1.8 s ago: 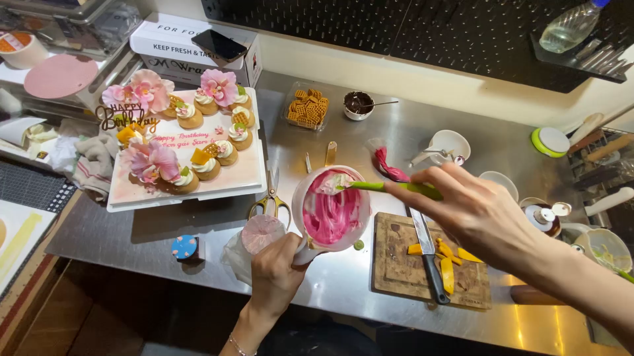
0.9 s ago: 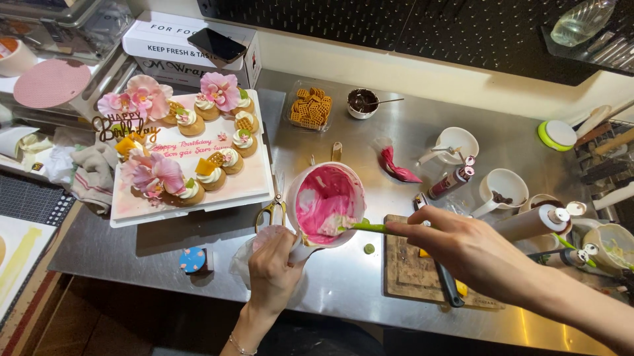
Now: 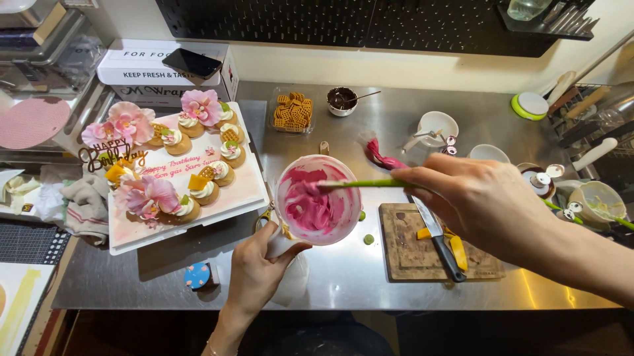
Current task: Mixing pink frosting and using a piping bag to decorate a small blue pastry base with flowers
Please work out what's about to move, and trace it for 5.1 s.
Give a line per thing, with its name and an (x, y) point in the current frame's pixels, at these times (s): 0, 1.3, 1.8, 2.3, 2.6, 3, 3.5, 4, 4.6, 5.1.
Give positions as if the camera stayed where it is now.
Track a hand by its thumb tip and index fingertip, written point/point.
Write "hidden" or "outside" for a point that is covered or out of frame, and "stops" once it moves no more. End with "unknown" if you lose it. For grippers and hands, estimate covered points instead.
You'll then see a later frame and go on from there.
white mixing jug with pink frosting: (317, 202) (322, 164) (316, 136) (315, 154) (293, 189) (154, 230) (150, 272) (352, 266) (351, 249) (351, 249)
green spatula: (362, 184) (395, 122) (392, 137) (403, 115) (333, 231) (323, 232) (321, 255) (403, 259) (377, 250) (377, 250)
large clear piping bag with metal tip: (291, 275) (291, 275) (291, 275) (291, 275) (291, 275) (291, 275) (291, 275) (291, 275) (291, 275) (283, 258)
left hand: (309, 248)/(276, 247) (296, 217)/(281, 227) (298, 187)/(277, 213) (278, 214)/(276, 220) (269, 240)/(267, 247) (185, 276)/(161, 292) (179, 316)/(162, 336) (352, 295)/(342, 293) (247, 302)/(256, 296) (264, 299)/(274, 295)
right hand: (415, 191)/(393, 175) (471, 87)/(409, 99) (470, 151)/(419, 125) (486, 110)/(437, 96) (370, 246)/(352, 240) (349, 249)/(337, 240) (347, 273)/(337, 261) (435, 275)/(431, 266) (352, 319)/(338, 318) (250, 315)/(269, 294)

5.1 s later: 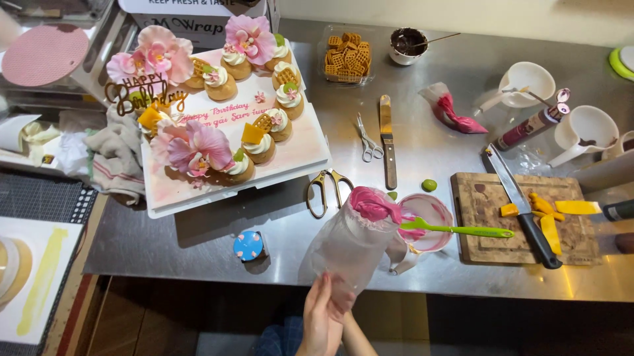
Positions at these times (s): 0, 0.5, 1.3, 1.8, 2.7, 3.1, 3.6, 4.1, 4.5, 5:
large clear piping bag with metal tip: (357, 235) (318, 294) (362, 313) (455, 303) (425, 246) (470, 229) (445, 182) (495, 204) (466, 193) (467, 188)
left hand: (327, 278)/(337, 275) outside/(284, 342) (394, 313)/(399, 297) outside/(485, 277) (444, 269)/(436, 236) (566, 195)/(521, 213) (447, 105)/(451, 106) (535, 259)/(553, 239) outside outside/(445, 351)
right hand: (311, 296)/(328, 272) (340, 348)/(366, 276) outside (423, 350)/(425, 346) (573, 306)/(528, 264) (485, 233)/(495, 255) (472, 190)/(454, 212) (465, 199)/(458, 190) (457, 189)/(444, 212) (456, 189)/(447, 201)

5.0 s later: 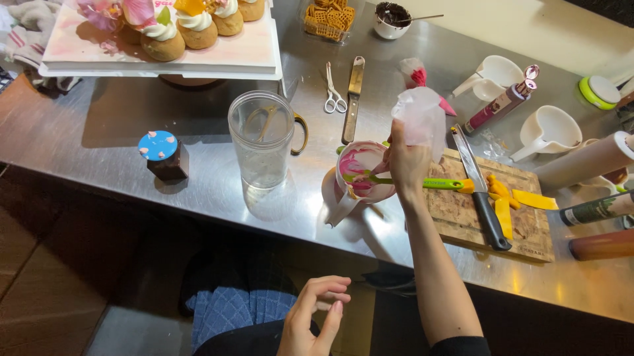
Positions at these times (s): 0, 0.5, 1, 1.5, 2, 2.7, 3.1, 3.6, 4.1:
large clear piping bag with metal tip: (411, 133) (350, 199) (304, 248) (400, 185) (462, 171) (357, 238) (313, 250) (296, 249) (222, 251)
left hand: (337, 301)/(345, 292) (356, 177)/(373, 171) (314, 29)/(335, 81) (435, 126)/(451, 132) (382, 176)/(384, 167) (342, 258)/(339, 214) (120, 210)/(112, 196) (187, 155)/(163, 135) (235, 311)/(222, 204)
right hand: (396, 121)/(386, 141) (320, 219)/(364, 152) (271, 271)/(303, 333) (416, 163)/(434, 122) (506, 155)/(478, 165) (387, 249)/(322, 227) (346, 211)/(331, 226) (338, 210)/(321, 226) (209, 235)/(225, 212)

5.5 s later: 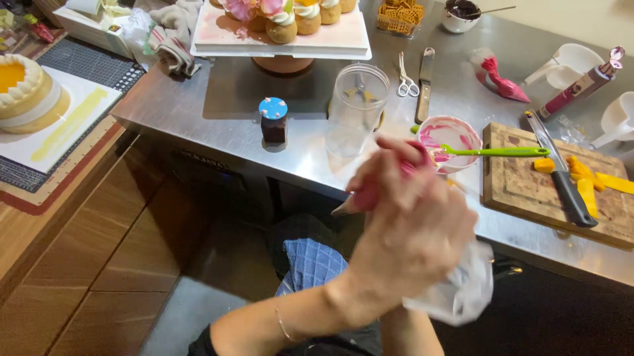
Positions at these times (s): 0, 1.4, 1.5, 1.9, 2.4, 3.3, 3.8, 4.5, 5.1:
large clear piping bag with metal tip: (391, 183) (426, 163) (435, 173) (466, 249) (457, 269) (453, 273) (451, 275) (454, 279) (456, 280)
blue flower nail disc: (272, 108) (269, 98) (310, 140) (351, 222) (353, 242) (352, 248) stops
left hand: (427, 183)/(399, 155) (277, 111)/(270, 101) (306, 144)/(304, 141) (345, 227)/(346, 226) (352, 247)/(346, 240) (351, 247)/(344, 244) (349, 250)/(342, 247) (352, 253)/(342, 260) (348, 249)/(339, 258)
right hand: (402, 158)/(388, 155) (453, 128)/(437, 139) (477, 138)/(457, 148) (531, 246)/(497, 237) (529, 264)/(499, 253) (533, 286)/(498, 262) (537, 305)/(500, 266) (544, 298)/(507, 277) (546, 292)/(511, 278)

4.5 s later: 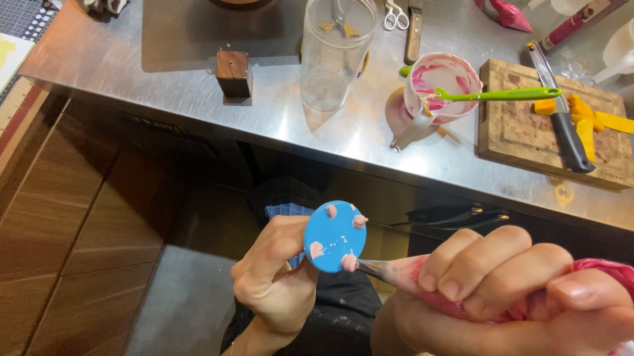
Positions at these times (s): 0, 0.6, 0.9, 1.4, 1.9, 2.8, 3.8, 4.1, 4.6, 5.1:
large clear piping bag with metal tip: (475, 292) (476, 288) (487, 290) (491, 290) (487, 290) (465, 282) (472, 284) (474, 285) (488, 287) (476, 285)
left hand: (339, 243)/(326, 251) (333, 236)/(322, 249) (340, 247)/(317, 242) (340, 240)/(333, 240) (342, 245)/(329, 241) (332, 243)/(324, 248) (340, 243)/(324, 255) (338, 242)/(324, 255) (330, 244)/(324, 243) (331, 247)/(321, 248)
right hand: (615, 333)/(551, 290) (607, 313)/(556, 291) (629, 342)/(572, 302) outside/(579, 312) (633, 341)/(576, 318) (617, 326)/(518, 291) (630, 329)/(543, 297) (629, 333)/(542, 300) (619, 348)/(587, 324) (605, 338)/(571, 317)

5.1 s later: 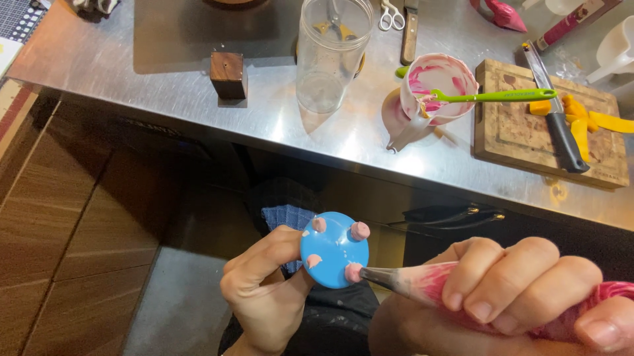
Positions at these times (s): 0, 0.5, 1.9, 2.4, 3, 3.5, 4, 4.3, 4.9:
large clear piping bag with metal tip: (475, 295) (478, 289) (487, 293) (487, 329) (490, 287) (485, 285) (486, 281) (488, 282) (491, 287)
blue flower nail disc: (334, 249) (333, 251) (332, 256) (321, 261) (326, 269) (326, 268) (329, 271) stops
left hand: (328, 254)/(319, 255) (333, 258)/(319, 257) (325, 268)/(314, 259) (301, 265)/(298, 263) (311, 270)/(308, 268) (312, 270)/(307, 271) (312, 265)/(308, 281) stops
right hand: (605, 351)/(570, 328) (603, 351)/(575, 327) (609, 348)/(581, 330) (600, 346)/outside outside/(601, 314) outside/(599, 320) outside/(598, 316) outside/(597, 317) outside/(597, 322)

